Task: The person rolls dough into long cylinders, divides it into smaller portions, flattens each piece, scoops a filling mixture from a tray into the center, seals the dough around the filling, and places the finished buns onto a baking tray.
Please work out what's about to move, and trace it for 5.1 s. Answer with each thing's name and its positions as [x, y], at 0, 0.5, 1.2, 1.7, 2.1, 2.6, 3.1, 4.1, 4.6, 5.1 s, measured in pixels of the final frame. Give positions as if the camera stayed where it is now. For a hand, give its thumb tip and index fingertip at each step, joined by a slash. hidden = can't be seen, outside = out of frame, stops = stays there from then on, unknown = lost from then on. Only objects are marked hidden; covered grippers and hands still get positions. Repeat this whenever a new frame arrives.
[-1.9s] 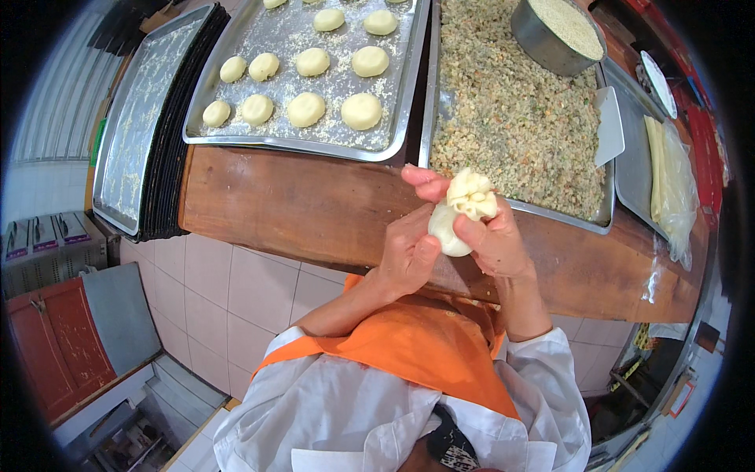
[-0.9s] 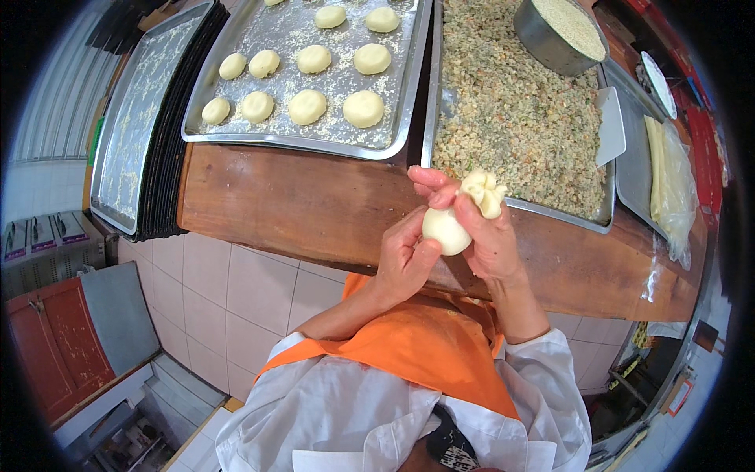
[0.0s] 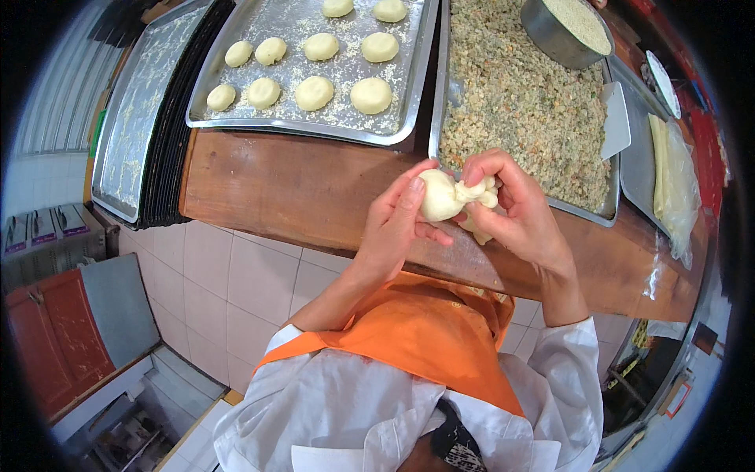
round filled dough bun: [436, 196] [436, 200] [357, 185] [342, 190] [335, 184] [279, 44] [271, 8] [289, 12] stops
pale dough piece / filled bun: [478, 229] [478, 229] [478, 229] [478, 229] [478, 229] [478, 229] [478, 229] [460, 230] [444, 235] [431, 252]
crumpled dough scrap: [478, 191] [478, 202] [543, 202] [508, 198] [503, 199] [493, 193] [501, 202] hidden hidden hidden
left hand: [413, 169]/[434, 164] [408, 171]/[435, 177] [364, 197]/[344, 158] [355, 222]/[342, 178] [332, 188]/[316, 160] [295, 46]/[271, 25] [284, 4]/outside [449, 235]/[456, 220] [445, 237]/[444, 216] [447, 254]/[442, 236]
right hand: [474, 205]/[470, 181] [469, 217]/[466, 191] [529, 207]/[546, 189] [499, 206]/[508, 186] [494, 206]/[499, 187] [486, 199]/[492, 181] [496, 212]/[498, 188] [471, 230]/[458, 217] [449, 246]/[447, 216] [435, 272]/[422, 261]

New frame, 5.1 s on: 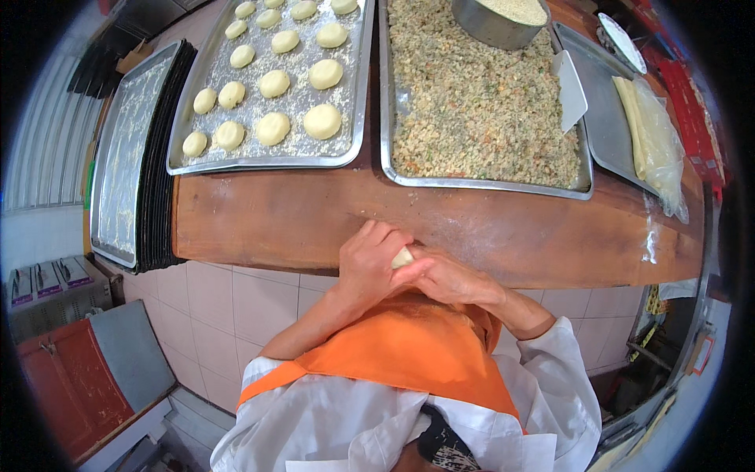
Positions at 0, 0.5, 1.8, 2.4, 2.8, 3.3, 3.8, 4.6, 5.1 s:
pale dough piece / filled bun: [401, 257] hidden [320, 204] [361, 200] [381, 176] [405, 128] [426, 128] [428, 125] [428, 133]
left hand: [416, 256]/[406, 240] [356, 243]/[365, 210] [311, 195]/[339, 179] [348, 182]/[377, 175] [364, 156]/[397, 149] [368, 102]/[401, 86] [413, 107]/[414, 88] [409, 86]/[433, 97] [420, 107]/[429, 103]
right hand: [410, 276]/[396, 267] [454, 240]/[454, 212] [423, 117]/[440, 134] [447, 145]/[457, 138] [444, 88]/[449, 103] [468, 79]/[445, 85] [447, 141]/[439, 112] [435, 141]/[434, 115] [443, 148]/[442, 133]

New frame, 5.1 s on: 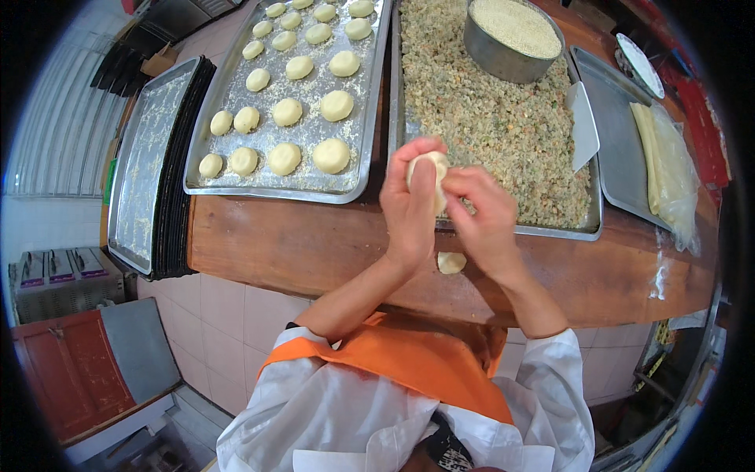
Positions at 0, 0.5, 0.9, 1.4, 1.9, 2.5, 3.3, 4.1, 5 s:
pale dough piece / filled bun: [429, 179] [441, 197] [444, 198] [451, 240] [452, 229] [439, 259] [423, 268] [420, 268] [419, 258]
left hand: [422, 154]/[432, 148] [422, 158]/[449, 164] [418, 161]/[447, 167] [463, 241]/[474, 217] [427, 223]/[454, 213] [402, 228]/[446, 244] [411, 261]/[433, 229] [447, 302]/[427, 223] [431, 277]/[411, 226]
right hand: [444, 194]/[443, 180] [431, 192]/[438, 149] [427, 209]/[439, 148] [442, 257]/[425, 198] [429, 231]/[433, 205] [413, 259]/[420, 241] [406, 274]/[423, 245] [444, 243]/[410, 251] [419, 228]/[394, 236]

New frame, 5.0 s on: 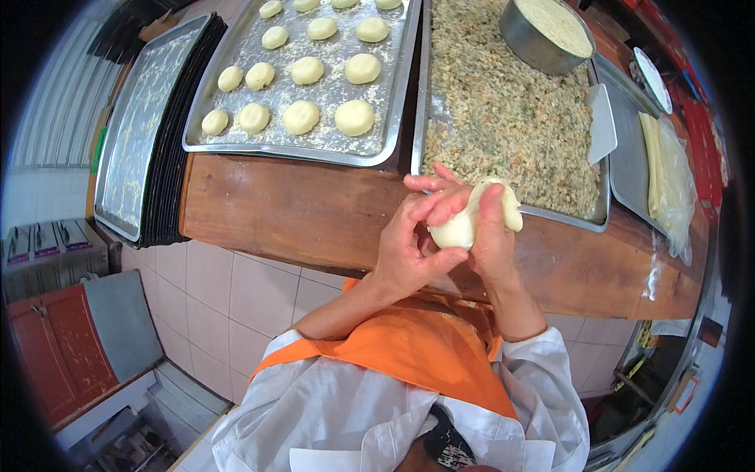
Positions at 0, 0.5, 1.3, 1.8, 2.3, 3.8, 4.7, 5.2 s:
pale dough piece / filled bun: [453, 228] [447, 228] [435, 226] [417, 207] [416, 216] [338, 203] [316, 202] [318, 198]
small twisted dough scrap: hidden hidden [464, 182] [453, 199] [456, 207] [403, 229] [392, 225] [392, 225]
left hand: [462, 248]/[443, 195] [463, 248]/[442, 200] [424, 231]/[434, 209] [402, 215]/[407, 183] [397, 210]/[412, 191] [349, 230]/[335, 192] [309, 203]/[292, 182] [224, 165]/[209, 151]
right hand: [460, 196]/[432, 202] [457, 193]/[424, 205] [435, 197]/[413, 181] [455, 214]/[451, 187] [452, 220]/[440, 200] [402, 239]/[399, 222] [403, 212]/[395, 195] [401, 168]/[382, 152]

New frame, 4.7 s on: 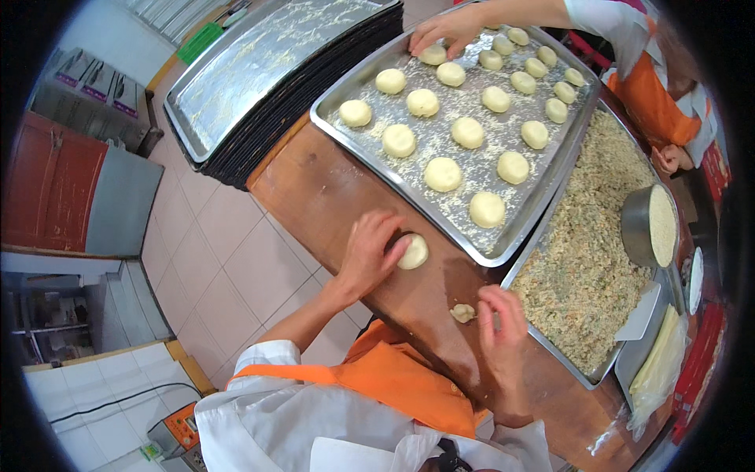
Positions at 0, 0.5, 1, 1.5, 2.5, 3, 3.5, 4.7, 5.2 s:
silver baking tray: [269, 61] [269, 61] [269, 61] [267, 47] [272, 53] [282, 50] [270, 38] [479, 111] [470, 114]
left hand: [403, 247]/[401, 220] [350, 159]/[347, 138] [239, 123]/[240, 127] [240, 121]/[242, 109] [190, 129]/[190, 129] [194, 124]/[192, 126] [180, 105]/[185, 104] [475, 214]/[469, 206] [465, 216]/[456, 243]
right hand: [480, 309]/[485, 294] [496, 270]/[493, 251] [487, 268]/[490, 246] [489, 270]/[494, 244] [486, 268]/[491, 244] [487, 268]/[491, 244] [487, 272]/[500, 244] [547, 194]/[556, 172] [554, 181]/[553, 214]

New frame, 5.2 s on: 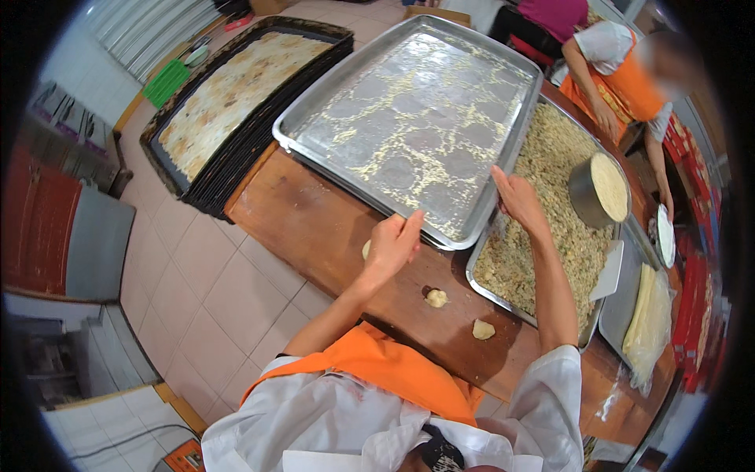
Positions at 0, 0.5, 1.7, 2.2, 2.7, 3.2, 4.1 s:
pale dough piece / filled bun: [367, 250] [367, 250] [367, 250] [367, 250] [367, 250] [367, 250] [385, 255]
left hand: [420, 212]/[416, 238] [324, 234]/[330, 254] [339, 252]/[337, 261] [340, 258]/[338, 265] [339, 258]/[338, 266] [342, 249]/[340, 258] [391, 261]/[381, 243]
right hand: [496, 170]/[502, 201] [626, 168]/[627, 171] [493, 86]/[498, 90] [526, 59]/[526, 59] [440, 38]/[436, 38] [328, 126]/[306, 128] [445, 166]/[441, 150]

